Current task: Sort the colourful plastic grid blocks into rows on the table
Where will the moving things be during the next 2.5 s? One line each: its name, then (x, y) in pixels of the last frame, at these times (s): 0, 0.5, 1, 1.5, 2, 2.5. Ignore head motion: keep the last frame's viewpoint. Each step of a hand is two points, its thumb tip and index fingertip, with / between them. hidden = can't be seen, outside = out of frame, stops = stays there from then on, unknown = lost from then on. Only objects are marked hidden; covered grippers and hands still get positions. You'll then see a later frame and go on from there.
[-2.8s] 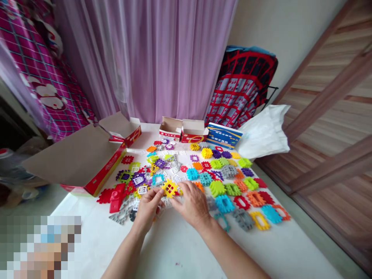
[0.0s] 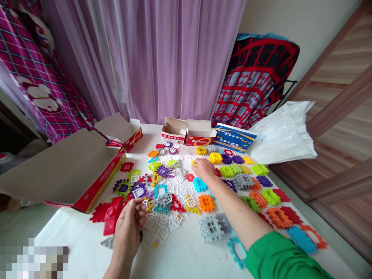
purple window grid block: (163, 171) (163, 171) (166, 174) (161, 200) (158, 198) (161, 199)
left hand: (137, 199)/(142, 200) (135, 199)/(141, 200) (144, 201)/(147, 199) (157, 206)/(155, 206) (155, 205)/(151, 207) (157, 206)/(155, 206)
right hand: (192, 165)/(194, 164) (164, 177)/(164, 173) (172, 172)/(172, 179) (167, 196)/(171, 204) (166, 207)/(164, 192) (164, 211)/(169, 202)

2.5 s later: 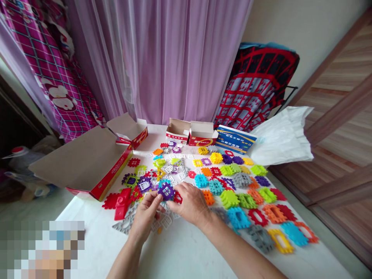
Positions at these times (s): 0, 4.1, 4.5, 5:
purple window grid block: (166, 191) (259, 177) (260, 178) (262, 179)
left hand: (163, 194)/(160, 196) (158, 197)/(154, 193) (144, 190)/(144, 189) (109, 192)/(112, 190)
right hand: (168, 201)/(173, 194) (261, 175)/(267, 177) (234, 165)/(233, 163) (147, 189)/(141, 182)

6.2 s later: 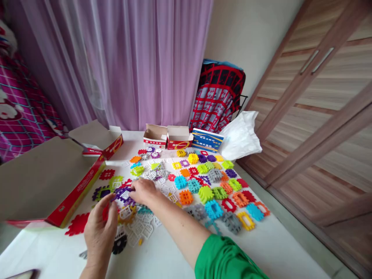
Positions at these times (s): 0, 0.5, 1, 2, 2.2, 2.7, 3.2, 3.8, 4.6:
purple open frame block: (124, 194) (149, 190) (176, 200) (244, 200) (259, 207) (268, 216) (277, 226) stops
left hand: (115, 203)/(112, 195) (145, 199)/(139, 194) (174, 204)/(167, 208) (170, 219)/(167, 221) (171, 225)/(168, 223) (169, 223)/(166, 221) (167, 221)/(163, 221) (129, 222)/(132, 224) (61, 233)/(81, 221)
right hand: (128, 195)/(131, 191) (155, 192)/(150, 189) (186, 199)/(175, 190) (248, 210)/(242, 196) (263, 214)/(256, 201) unknown

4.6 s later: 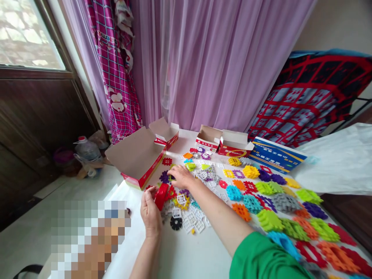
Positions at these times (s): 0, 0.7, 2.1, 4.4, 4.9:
purple grid block: (164, 177) (164, 177) (296, 209) (325, 203) (322, 205)
left hand: (147, 192)/(154, 189) (148, 190)/(154, 187) (246, 199)/(236, 190) (215, 219)/(209, 210) (215, 219)/(207, 209)
right hand: (173, 182)/(168, 177) (169, 184)/(167, 175) (288, 209)/(279, 204) (333, 211)/(320, 197) (333, 213)/(323, 203)

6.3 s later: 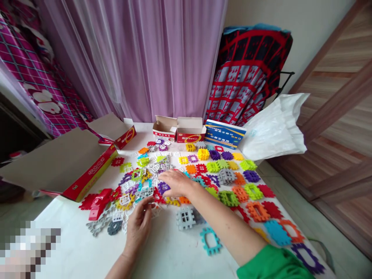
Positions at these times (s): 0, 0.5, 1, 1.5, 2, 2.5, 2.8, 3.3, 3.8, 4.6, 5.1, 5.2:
purple window grid block: (164, 188) (184, 180) (221, 176) (252, 174) stops
red solid grid block: (151, 143) (151, 143) (151, 143) (151, 143) (151, 143) (151, 143) (151, 143) (151, 143) (151, 144) (149, 164) (142, 174) (144, 175)
purple open frame block: hidden hidden hidden hidden (162, 148) (162, 148) (162, 148) (163, 147) (165, 149) (168, 152) stops
left hand: (150, 206)/(152, 200) (148, 207)/(149, 201) (153, 207)/(151, 201) (151, 209)/(149, 201) (148, 207)/(152, 200) (127, 191)/(131, 187) (126, 191)/(130, 187) (125, 191)/(129, 186) (124, 192)/(127, 186) (123, 190)/(127, 185) (127, 189)/(129, 184) (129, 191)/(132, 185)
right hand: (164, 194)/(160, 183) (189, 186)/(182, 173) unknown

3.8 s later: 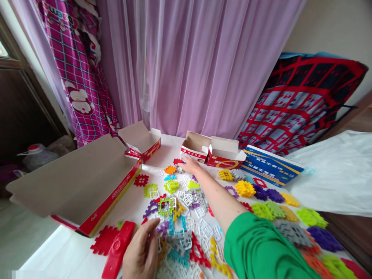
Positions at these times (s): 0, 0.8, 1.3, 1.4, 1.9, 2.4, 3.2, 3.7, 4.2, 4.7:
red solid grid block: (178, 161) (178, 189) (178, 208) (183, 211) (192, 249) (228, 273) outside outside (212, 256) outside
left hand: (155, 234)/(157, 222) (154, 230)/(157, 220) (165, 235)/(161, 221) (170, 240)/(165, 223) (190, 270)/(176, 249) outside/(209, 277) outside outside (222, 275)/(198, 251) outside
right hand: (179, 164)/(181, 160) (180, 200)/(175, 187) (179, 222)/(176, 201) (182, 224)/(180, 200) (194, 272)/(186, 231) outside/(231, 260) outside/(255, 274) outside outside outside

